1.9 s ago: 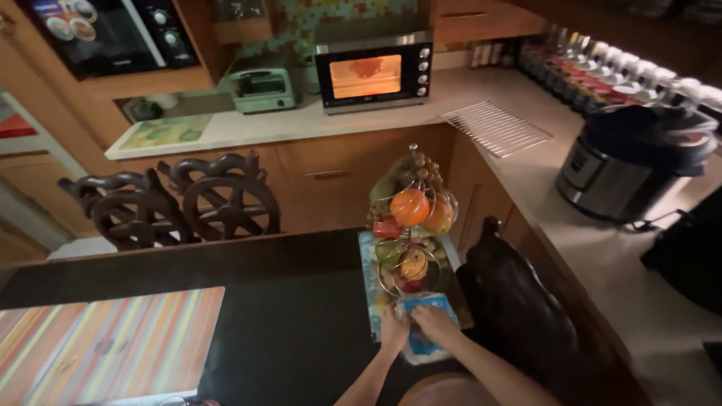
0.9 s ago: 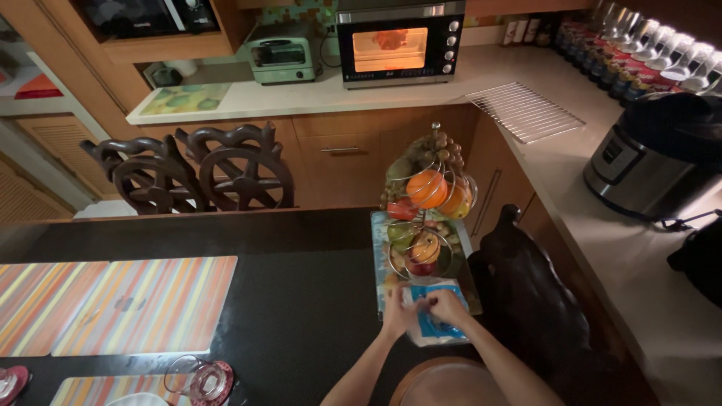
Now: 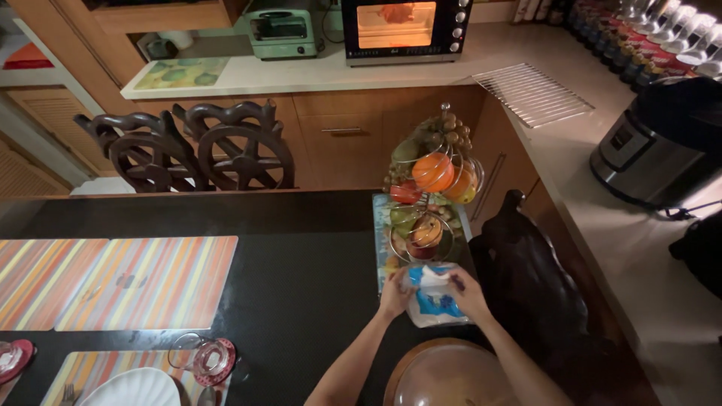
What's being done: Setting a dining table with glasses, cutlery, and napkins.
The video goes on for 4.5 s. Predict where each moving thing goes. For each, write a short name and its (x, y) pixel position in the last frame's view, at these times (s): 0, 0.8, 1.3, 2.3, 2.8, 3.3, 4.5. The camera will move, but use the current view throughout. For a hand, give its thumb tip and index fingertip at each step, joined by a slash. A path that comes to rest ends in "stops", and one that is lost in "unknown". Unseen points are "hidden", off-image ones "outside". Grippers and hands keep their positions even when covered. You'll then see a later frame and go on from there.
blue and white napkin packet: (434, 295) (435, 296) (439, 295) (436, 275) stops
white paper napkin: (433, 277) (427, 283) (447, 270) outside outside outside (47, 359)
fork with wooden handle: (69, 395) (69, 395) (69, 395) (69, 395) (69, 395) (69, 395) (91, 357)
left hand: (419, 287)/(406, 265) (420, 283)/(420, 273) (428, 299)/(435, 288) outside/(224, 382) outside outside (47, 359)/(46, 348)
right hand: (447, 283)/(447, 274) (433, 286)/(430, 280) (467, 272)/(462, 267) outside outside outside (65, 389)/(80, 361)

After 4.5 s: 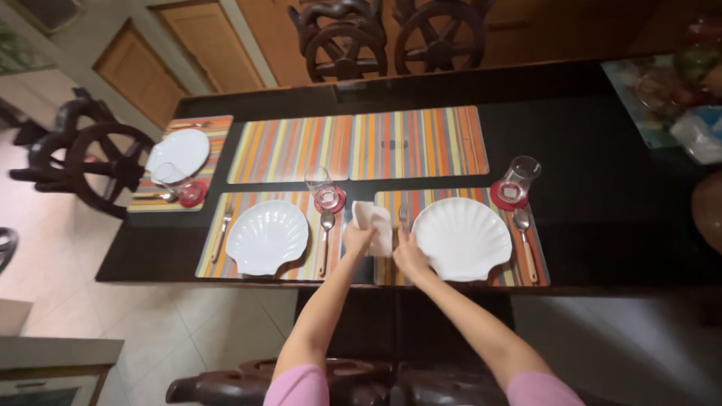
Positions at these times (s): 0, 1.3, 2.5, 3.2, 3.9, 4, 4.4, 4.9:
white paper napkin: hidden (395, 229) (411, 214) stops
white paper napkin: (373, 227) (374, 228) (351, 221) (216, 261) (238, 236) (242, 236) (234, 220) (225, 207)
left hand: (377, 225)/(367, 219) (390, 234)/(373, 230) (342, 213)/(357, 220) (216, 266)/(233, 256) (233, 235)/(248, 236) (238, 235)/(250, 236) (235, 221)/(244, 219) (235, 211)/(238, 215)
right hand: (399, 247)/(400, 227) (393, 251)/(394, 233) (356, 232)/(359, 218) (204, 281)/(216, 254) (236, 235)/(242, 237) (243, 233)/(248, 234) (248, 214)/(253, 215) (243, 213)/(248, 210)

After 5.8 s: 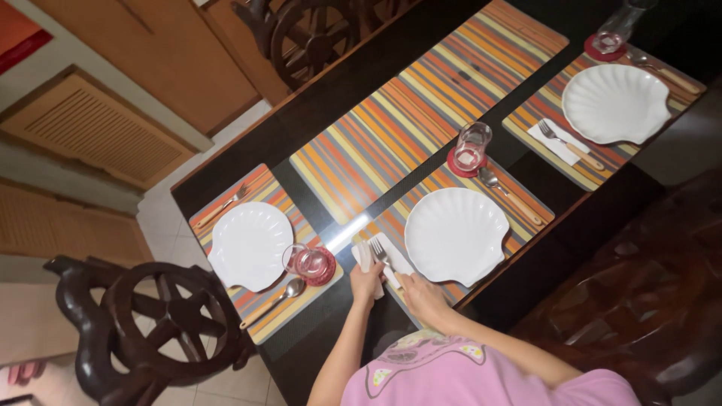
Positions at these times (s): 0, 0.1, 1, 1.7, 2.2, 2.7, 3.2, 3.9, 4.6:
white paper napkin: (364, 263) (366, 261) (366, 259) (362, 262) (363, 293) (265, 393) outside (56, 347) (59, 257)
white shell-shaped plate: (456, 236) (456, 236) (456, 236) (448, 231) (468, 208) stops
left hand: (383, 261)/(380, 260) (383, 259)/(381, 260) (385, 260)/(380, 268) (381, 261)/(374, 267) (337, 283)/(362, 276) (256, 392)/(259, 381) outside (45, 346)/(47, 331) (58, 249)/(66, 234)
right hand: (405, 293)/(403, 279) (407, 292)/(406, 280) (427, 255)/(437, 241) (484, 231)/(503, 204) (375, 288)/(370, 279) (267, 377)/(264, 372) outside (59, 332)/(65, 326) (88, 247)/(101, 237)

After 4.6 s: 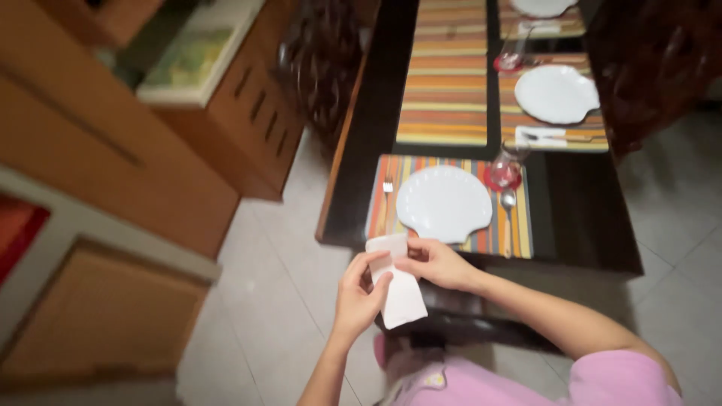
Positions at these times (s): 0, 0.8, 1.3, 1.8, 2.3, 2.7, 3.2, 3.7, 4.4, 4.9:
white paper napkin: (396, 281) (364, 179) (378, 166) (416, 169) (419, 161) (408, 165) (408, 165) (417, 155) (416, 147) (401, 153)
fork with wooden handle: (387, 203) (393, 163) (404, 165) (424, 162) (417, 155) (408, 167) (408, 167) (416, 147) (415, 136) (400, 150)
white shell-shaped plate: (443, 204) (443, 204) (443, 204) (443, 204) (443, 204) (453, 161) (448, 145) (442, 109) stops
spoon with wooden handle: (509, 221) (509, 221) (509, 221) (509, 221) (509, 221) (509, 221) (509, 221) (509, 221) (509, 221) (511, 184)
left hand: (389, 275)/(387, 253) (362, 180)/(372, 170) (380, 168)/(386, 156) (417, 170)/(422, 158) (419, 164)/(422, 145) (425, 148)/(427, 134) (443, 155)/(438, 154) (419, 145)/(423, 145) (418, 155)/(420, 146) (467, 145)/(475, 136)
right hand: (399, 263)/(388, 256) (374, 178)/(381, 178) (393, 184)/(405, 178) (422, 172)/(429, 171) (413, 175)/(421, 172) (485, 183)/(501, 189) (485, 200)/(496, 207) (409, 172)/(418, 169) (412, 171)/(423, 164) (504, 197)/(515, 194)

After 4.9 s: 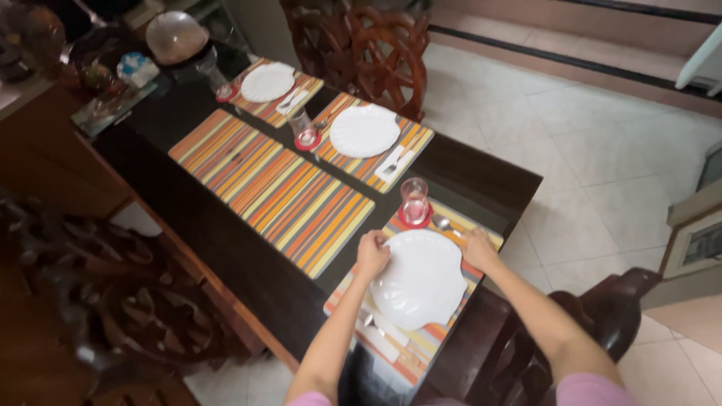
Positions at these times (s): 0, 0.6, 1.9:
spoon with wooden handle: (459, 233) (479, 239) (454, 230)
left hand: (386, 246)/(381, 233) (414, 238)/(403, 215) (382, 340)/(352, 312)
right hand: (459, 245)/(460, 233) (441, 215)/(438, 218) (463, 243)/(461, 232)

